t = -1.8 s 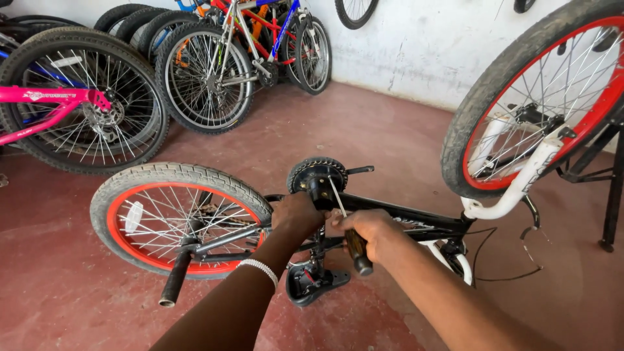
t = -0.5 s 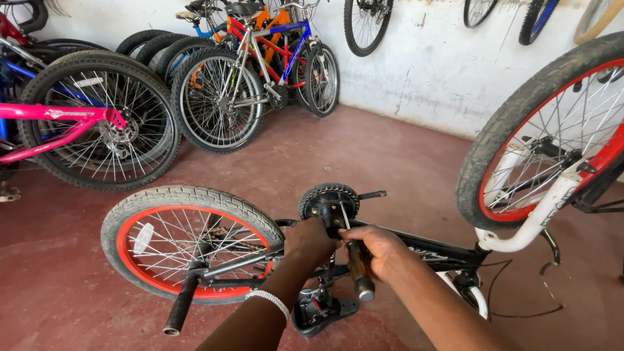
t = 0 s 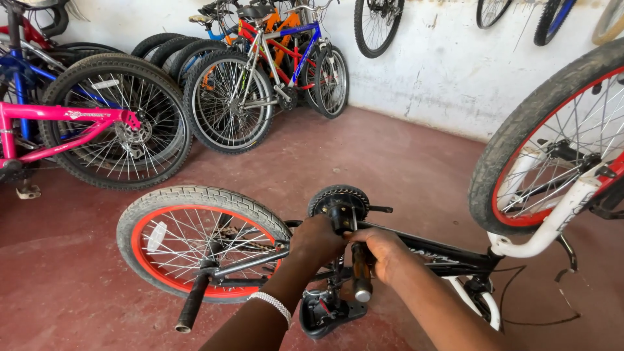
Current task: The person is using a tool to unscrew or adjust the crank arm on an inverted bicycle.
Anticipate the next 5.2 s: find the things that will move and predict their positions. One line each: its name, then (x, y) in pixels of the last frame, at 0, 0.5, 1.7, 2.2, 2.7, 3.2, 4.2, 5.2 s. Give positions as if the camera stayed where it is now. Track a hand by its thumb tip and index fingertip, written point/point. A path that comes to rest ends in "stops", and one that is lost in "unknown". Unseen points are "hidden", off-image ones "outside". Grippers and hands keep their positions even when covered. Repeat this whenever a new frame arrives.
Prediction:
screwdriver with amber and black handle: (359, 259) (365, 253) (374, 260) (372, 251) (367, 256) (364, 260) (369, 264) (336, 254)
left hand: (345, 241)/(334, 243) (357, 242)/(354, 255) (362, 216)/(355, 232) (382, 228)/(364, 251) (369, 229)/(358, 238) (360, 228)/(349, 237) (349, 216)/(343, 239) (319, 201)/(322, 223)
right hand: (342, 237)/(352, 241) (349, 219)/(354, 232) (357, 260)/(364, 257) (358, 250)/(361, 253) (372, 243)/(360, 247) (350, 263)/(356, 263) (357, 259)/(357, 263) (355, 206)/(357, 212)

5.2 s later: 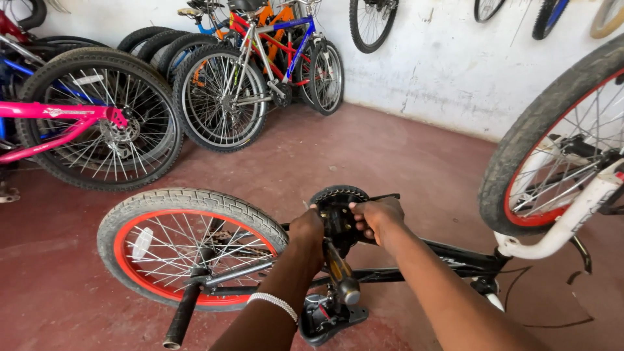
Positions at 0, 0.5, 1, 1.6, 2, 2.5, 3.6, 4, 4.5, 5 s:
screwdriver with amber and black handle: (333, 259) (333, 262) (339, 264) (341, 266) (345, 268) (346, 269) (348, 266) (348, 265) (357, 254) (361, 235)
left hand: (315, 203)/(318, 226) (318, 201)/(315, 225) (324, 203)/(316, 228) (329, 203)/(315, 226) (334, 204)/(316, 225) (333, 228)/(329, 222) (332, 219)/(332, 219) (347, 205)/(335, 223) (322, 203)/(338, 215) (313, 197)/(338, 214)
right hand: (353, 208)/(355, 214) (352, 209)/(354, 214) (348, 204)/(351, 212) (353, 206)/(353, 209) (349, 207)/(353, 215) (348, 208)/(350, 214) (344, 207)/(349, 212) (349, 205)/(353, 210) (342, 226)/(335, 214) (351, 222)/(346, 230)

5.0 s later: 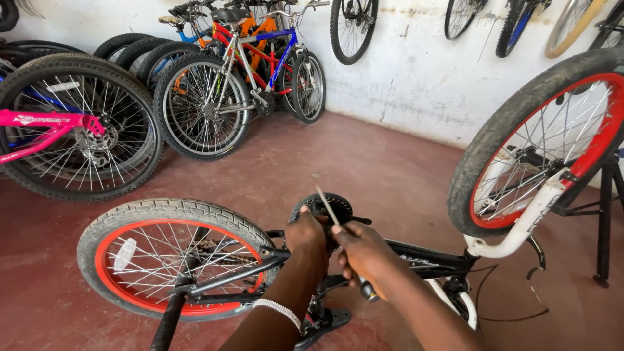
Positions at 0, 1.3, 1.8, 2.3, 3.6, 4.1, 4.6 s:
screwdriver with amber and black handle: (345, 242) (339, 264) (334, 268) (336, 267) (335, 267) (333, 268) (327, 275)
left hand: (300, 206)/(323, 222) (320, 195)/(319, 209) (309, 204)/(307, 214) (310, 203)/(308, 215) (302, 182)/(311, 213) (321, 243)/(320, 247) (321, 239)/(305, 238)
right hand: (336, 230)/(332, 237) (336, 253)/(332, 267) (333, 258)/(325, 269) (335, 261)/(327, 270) (335, 250)/(324, 261) (333, 256)/(322, 257) (330, 261)/(312, 293)

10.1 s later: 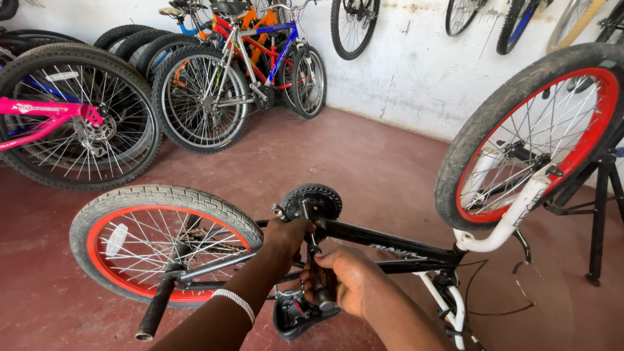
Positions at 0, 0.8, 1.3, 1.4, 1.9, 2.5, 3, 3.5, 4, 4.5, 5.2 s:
left hand: (310, 227)/(302, 232) (312, 225)/(298, 230) (311, 227)/(296, 231) (310, 226)/(295, 231) (314, 222)/(296, 230) (309, 225)/(308, 233) (312, 227)/(303, 235) (316, 219)/(289, 232) (311, 223)/(307, 233) (313, 222)/(295, 230) (311, 225)/(298, 232)
right hand: (317, 260)/(307, 265) (312, 256)/(306, 256) (301, 254)/(308, 263) (312, 245)/(307, 260) (306, 260)/(312, 260) (315, 263)/(308, 270) (316, 262)/(308, 268) (299, 264)/(305, 261) (321, 253)/(311, 261) (298, 257)/(302, 258) (316, 260)/(307, 263)

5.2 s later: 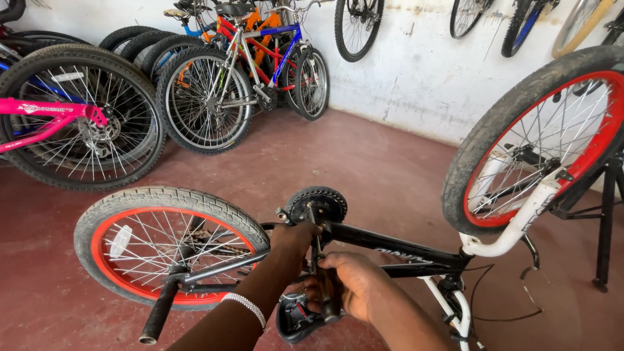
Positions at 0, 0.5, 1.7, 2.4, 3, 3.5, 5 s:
left hand: (317, 229)/(303, 236) (300, 219)/(303, 237) (312, 230)/(304, 233) (309, 235)/(307, 238) (309, 237)/(309, 236) (319, 233)/(312, 238) (320, 229)/(312, 236)
right hand: (323, 265)/(314, 268) (309, 250)/(305, 272) (324, 245)/(311, 260) (322, 249)/(307, 262) (317, 254)/(307, 261) (316, 239)/(309, 260) (334, 223)/(334, 234)

